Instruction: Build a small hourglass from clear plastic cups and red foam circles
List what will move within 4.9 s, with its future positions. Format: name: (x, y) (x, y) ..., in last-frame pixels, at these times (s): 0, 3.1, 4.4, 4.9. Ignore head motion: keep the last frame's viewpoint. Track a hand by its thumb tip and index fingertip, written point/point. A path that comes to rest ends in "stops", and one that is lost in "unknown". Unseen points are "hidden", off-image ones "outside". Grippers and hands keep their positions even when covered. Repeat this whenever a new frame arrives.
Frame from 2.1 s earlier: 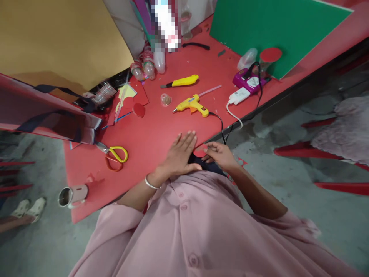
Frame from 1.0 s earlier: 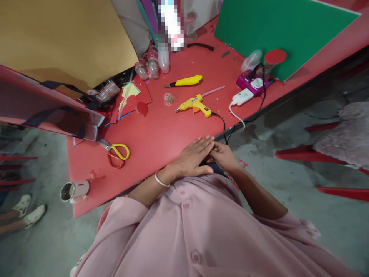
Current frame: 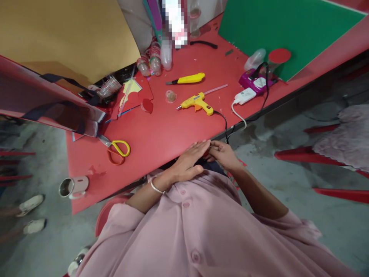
red foam circle: (206, 155) (135, 126) stops

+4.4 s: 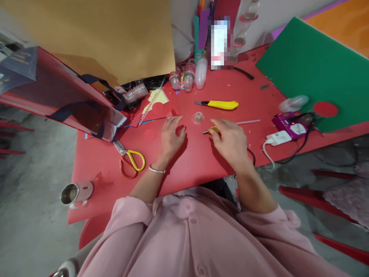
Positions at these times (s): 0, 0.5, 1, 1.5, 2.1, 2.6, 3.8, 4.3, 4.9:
clear plastic cup with red foam base: (198, 118) (197, 117) (195, 117) (196, 113) (182, 127) (180, 127) (177, 125) (183, 126) (183, 129)
left hand: (184, 128)/(184, 118) (180, 131)/(181, 125) (180, 131)/(181, 126) (182, 130)/(179, 123) (186, 134)/(177, 118) (185, 133)/(176, 119) (184, 132)/(170, 120) (186, 135)/(175, 119) (187, 138)/(176, 123)
right hand: (214, 130)/(210, 121) (199, 117)/(195, 114) (201, 118)/(194, 112) (195, 118)/(191, 106) (186, 130)/(185, 115) (185, 126)/(183, 127) (190, 122)/(191, 130) (235, 189)/(247, 200) (197, 148)/(199, 138)

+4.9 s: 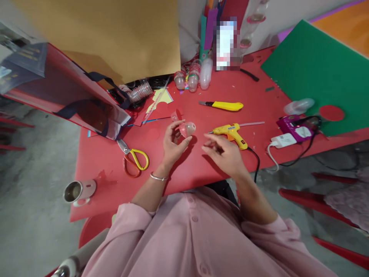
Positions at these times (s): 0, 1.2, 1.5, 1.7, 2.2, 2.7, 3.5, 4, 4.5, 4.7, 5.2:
clear plastic cup with red foam base: (188, 129) (186, 131) (186, 132) (186, 132) (188, 134) (196, 144) (188, 155) stops
clear plastic cup with red foam base: (176, 115) (176, 115) (176, 115) (176, 115) (176, 115) (176, 115) (176, 115) (176, 115) (175, 119) (177, 124) (181, 126)
left hand: (192, 138)/(181, 122) (179, 127)/(184, 125) (179, 127)/(183, 125) (178, 127)/(183, 126) (176, 124)/(186, 128) (175, 125)/(184, 128) (179, 128)/(180, 128) (171, 128)/(169, 124) (168, 124)/(166, 122) (166, 121)/(174, 119) (180, 129)/(177, 120)
right hand: (203, 148)/(204, 138) (188, 137)/(186, 126) (188, 138)/(187, 126) (188, 138)/(187, 126) (186, 138)/(187, 128) (194, 148)/(194, 136) (186, 159)/(186, 150) (184, 129)/(178, 115) (175, 125)/(173, 111) (176, 133)/(176, 114) (187, 133)/(188, 115)

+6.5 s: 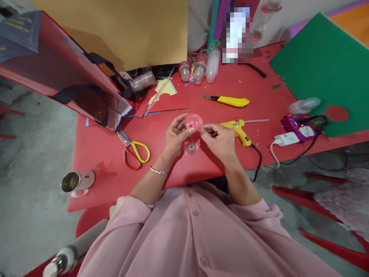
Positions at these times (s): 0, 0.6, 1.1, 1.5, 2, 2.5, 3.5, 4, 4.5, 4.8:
clear plastic cup with red foam base: (193, 123) (191, 121) (190, 127) (190, 130) (188, 131) (186, 127) (184, 122) stops
yellow hot glue gun: (236, 128) (236, 128) (236, 128) (236, 128) (236, 128) (233, 126) (230, 109) (226, 107) stops
left hand: (195, 129)/(187, 116) (193, 127)/(185, 114) (199, 135)/(191, 118) (198, 136)/(194, 122) (194, 135)/(192, 123) (196, 130)/(190, 119) (178, 123)/(182, 113) (176, 122)/(184, 114) stops
right hand: (203, 131)/(199, 131) (241, 188)/(235, 187) (196, 118)/(193, 125) (194, 104)/(189, 94) (189, 99)/(183, 87) (233, 126)/(243, 123) (223, 124)/(234, 116) (227, 120)/(234, 107) (230, 120)/(235, 106) (232, 120)/(235, 105)

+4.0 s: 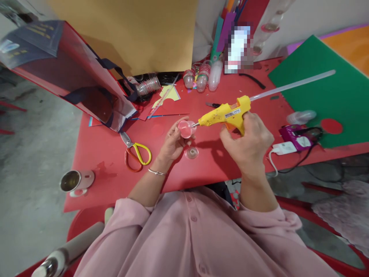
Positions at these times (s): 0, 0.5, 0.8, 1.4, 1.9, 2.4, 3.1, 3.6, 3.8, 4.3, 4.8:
right hand: (228, 128)/(235, 115) (231, 128)/(236, 114) (233, 127)/(236, 114) (233, 128)/(236, 115) (232, 128)/(238, 114) (233, 128)/(239, 115) (234, 130)/(239, 116) (234, 132)/(237, 118) (234, 132)/(236, 119) (233, 131)/(235, 117) (232, 130)/(235, 117)

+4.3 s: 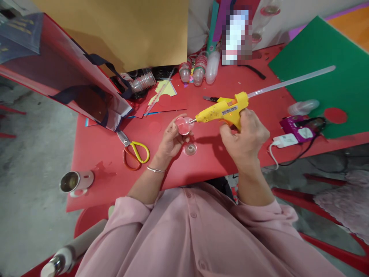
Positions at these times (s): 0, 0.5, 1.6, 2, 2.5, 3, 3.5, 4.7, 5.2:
clear plastic cup with red foam base: (190, 148) (190, 148) (190, 148) (190, 150) (191, 148) (197, 150) hidden (203, 73) (197, 75)
clear plastic cup with red foam base: (184, 125) (184, 126) (187, 137) (188, 147) (191, 146) (192, 145) (188, 145) (209, 46) (204, 50)
yellow hot glue gun: (225, 110) (225, 109) (221, 124) stops
left hand: (177, 120)/(185, 117) (178, 120)/(186, 117) (196, 149)/(189, 129) (197, 160)/(190, 139) (201, 158)/(192, 138) (191, 161)/(180, 131) (193, 152)/(190, 138) (225, 76)/(214, 72) (218, 77)/(208, 75)
right hand: (231, 125)/(233, 111) (230, 124)/(233, 110) (217, 141)/(221, 126) (190, 154)/(191, 140) (191, 154)/(193, 142) (196, 158)/(201, 133) (195, 155)/(186, 147) (227, 25)/(212, 33) (219, 30)/(207, 37)

